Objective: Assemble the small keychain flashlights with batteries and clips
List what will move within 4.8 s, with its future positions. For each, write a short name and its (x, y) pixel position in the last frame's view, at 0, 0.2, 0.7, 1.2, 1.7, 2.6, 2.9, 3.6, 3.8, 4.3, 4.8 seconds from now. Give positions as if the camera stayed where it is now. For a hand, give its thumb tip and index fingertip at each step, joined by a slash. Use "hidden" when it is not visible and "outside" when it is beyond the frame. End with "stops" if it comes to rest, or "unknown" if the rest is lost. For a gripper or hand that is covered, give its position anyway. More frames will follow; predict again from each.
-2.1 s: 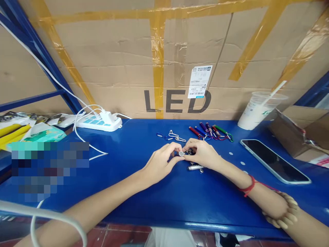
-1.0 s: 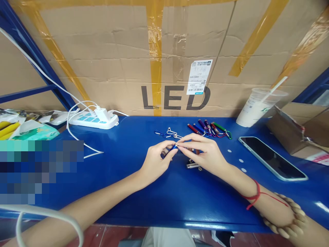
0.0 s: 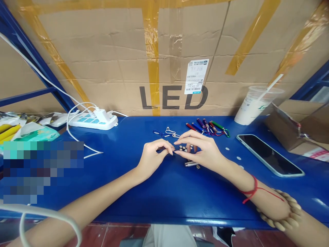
blue flashlight barrel: (166, 149) (169, 150) (173, 147) (176, 138) (168, 141) (163, 141) (165, 144) (167, 151) (167, 149) (165, 143) (168, 146)
left hand: (173, 148)/(172, 154) (174, 151)/(175, 148) (176, 149)/(175, 144) (170, 139)/(171, 136) (171, 139)/(172, 140) (169, 141)/(170, 139) (171, 145)/(174, 141) (173, 151)/(176, 149) (174, 149)/(176, 148) (172, 145)/(173, 142) (176, 148)/(178, 146)
right hand: (178, 151)/(176, 144) (177, 151)/(176, 143) (177, 147)/(175, 142) (180, 140)/(179, 136) (175, 146)/(175, 145) (173, 150)/(173, 151) (180, 138)/(179, 137) (173, 149)/(173, 149) (175, 147)/(177, 142) (181, 150)/(179, 148) (182, 151)/(184, 146)

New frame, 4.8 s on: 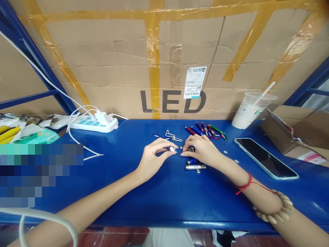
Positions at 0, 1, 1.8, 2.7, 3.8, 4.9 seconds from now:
left hand: (176, 151)/(178, 148) (176, 151)/(176, 149) (172, 146)/(172, 144) (175, 152)/(175, 148) (174, 151)/(175, 146) (173, 149)/(174, 145)
right hand: (182, 154)/(184, 149) (180, 154)/(182, 146) (177, 148)/(173, 146) (175, 154)/(174, 151) (176, 149)/(174, 146) (181, 149)/(181, 147)

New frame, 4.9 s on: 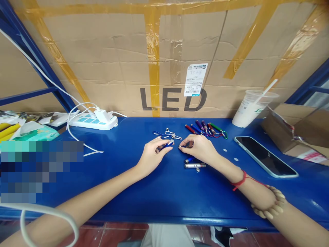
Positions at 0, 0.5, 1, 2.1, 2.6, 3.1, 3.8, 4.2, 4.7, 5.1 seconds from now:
blue flashlight barrel: (166, 145) (166, 151) (166, 148) (164, 145) (167, 146) (165, 144) (150, 136) (147, 144) stops
silver button battery: (180, 148) (175, 145) (174, 142) hidden hidden hidden hidden hidden hidden hidden
silver button battery: hidden hidden hidden (189, 151) (187, 150) (184, 145) (147, 133) (147, 142) stops
left hand: (172, 147)/(173, 143) (172, 151)/(176, 147) (171, 148)/(174, 144) (169, 144)/(172, 145) (174, 148)/(175, 147) (169, 143)/(171, 144) (152, 136)/(156, 139) (147, 145)/(153, 147) (147, 148)/(153, 148) (147, 148)/(154, 145)
right hand: (181, 147)/(181, 145) (178, 145)/(176, 144) (179, 144)/(174, 144) (185, 145)/(190, 142) (187, 152)/(188, 150) (182, 148)/(188, 148) (141, 135)/(150, 130) (144, 143)/(149, 140) (145, 146)/(155, 144) (144, 147)/(155, 147)

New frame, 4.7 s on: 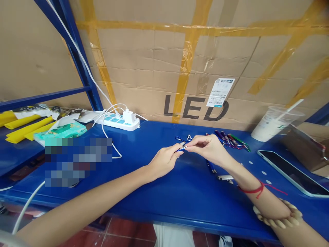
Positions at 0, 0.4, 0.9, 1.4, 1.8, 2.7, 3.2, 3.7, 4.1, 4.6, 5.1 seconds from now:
blue flashlight barrel: (180, 149) (180, 149) (180, 148) (180, 149) (173, 144) (174, 143) (177, 145) stops
silver button battery: hidden hidden hidden hidden hidden hidden (219, 143) (202, 143) (204, 137) (192, 139) (192, 137)
left hand: (182, 151)/(185, 152) (179, 151)/(184, 149) (184, 149)/(188, 149) (180, 150)/(184, 148) (177, 142)/(177, 145) (181, 143)/(178, 147) (182, 145)/(182, 148) (184, 148)/(183, 151) (184, 150)/(183, 152) (182, 149)/(183, 150) (181, 149)/(184, 149)
right hand: (186, 149)/(185, 148) (184, 149)/(184, 151) (187, 145)/(185, 146) (183, 146)/(181, 150) (200, 129)/(196, 133) unknown

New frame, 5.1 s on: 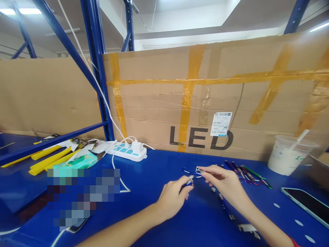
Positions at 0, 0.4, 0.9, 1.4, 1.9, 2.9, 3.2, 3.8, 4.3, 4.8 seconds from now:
blue flashlight barrel: (187, 183) (191, 184) (190, 188) (190, 184) (191, 186) (185, 184) (181, 182) stops
silver button battery: (200, 172) (195, 182) (192, 185) (194, 180) hidden hidden hidden hidden hidden hidden
left hand: (190, 186)/(193, 186) (191, 186)/(197, 185) (188, 189)/(195, 186) (191, 186)/(196, 183) (191, 186)/(196, 192) (189, 185)/(191, 183) (187, 182)/(187, 181) stops
right hand: (201, 174)/(196, 170) (195, 183)/(192, 183) (192, 183)/(193, 191) (195, 179)/(190, 181) (193, 182)/(195, 187) (193, 180)/(191, 180) (205, 169)/(207, 169) (206, 173)/(204, 166) (199, 174)/(196, 172) (199, 174)/(194, 167)

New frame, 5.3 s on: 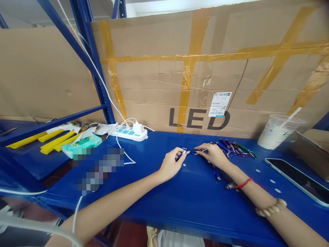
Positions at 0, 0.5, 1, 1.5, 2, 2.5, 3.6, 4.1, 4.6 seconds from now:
blue flashlight barrel: (179, 156) (180, 155) (181, 154) (183, 155) (186, 157) (184, 155) (198, 167) (176, 153) (179, 155)
flashlight end cap with keychain clip: (198, 151) (200, 151) (194, 152) (192, 153) (191, 154) (191, 153) (201, 172) (188, 155) (189, 156)
left hand: (186, 154)/(186, 155) (186, 154)/(186, 154) (183, 153)/(187, 154) (184, 155)/(189, 154) (188, 158)/(192, 159) (186, 155)/(190, 156) (197, 171)/(203, 172) (180, 151)/(182, 151) (186, 155)/(187, 154)
right hand: (197, 151)/(194, 149) (199, 146)/(198, 144) (192, 150)/(186, 148) (191, 152)/(184, 148) (190, 153)/(186, 151) (192, 151)/(189, 152) (187, 163)/(188, 162) (192, 153)/(190, 151) (191, 159)/(191, 158)

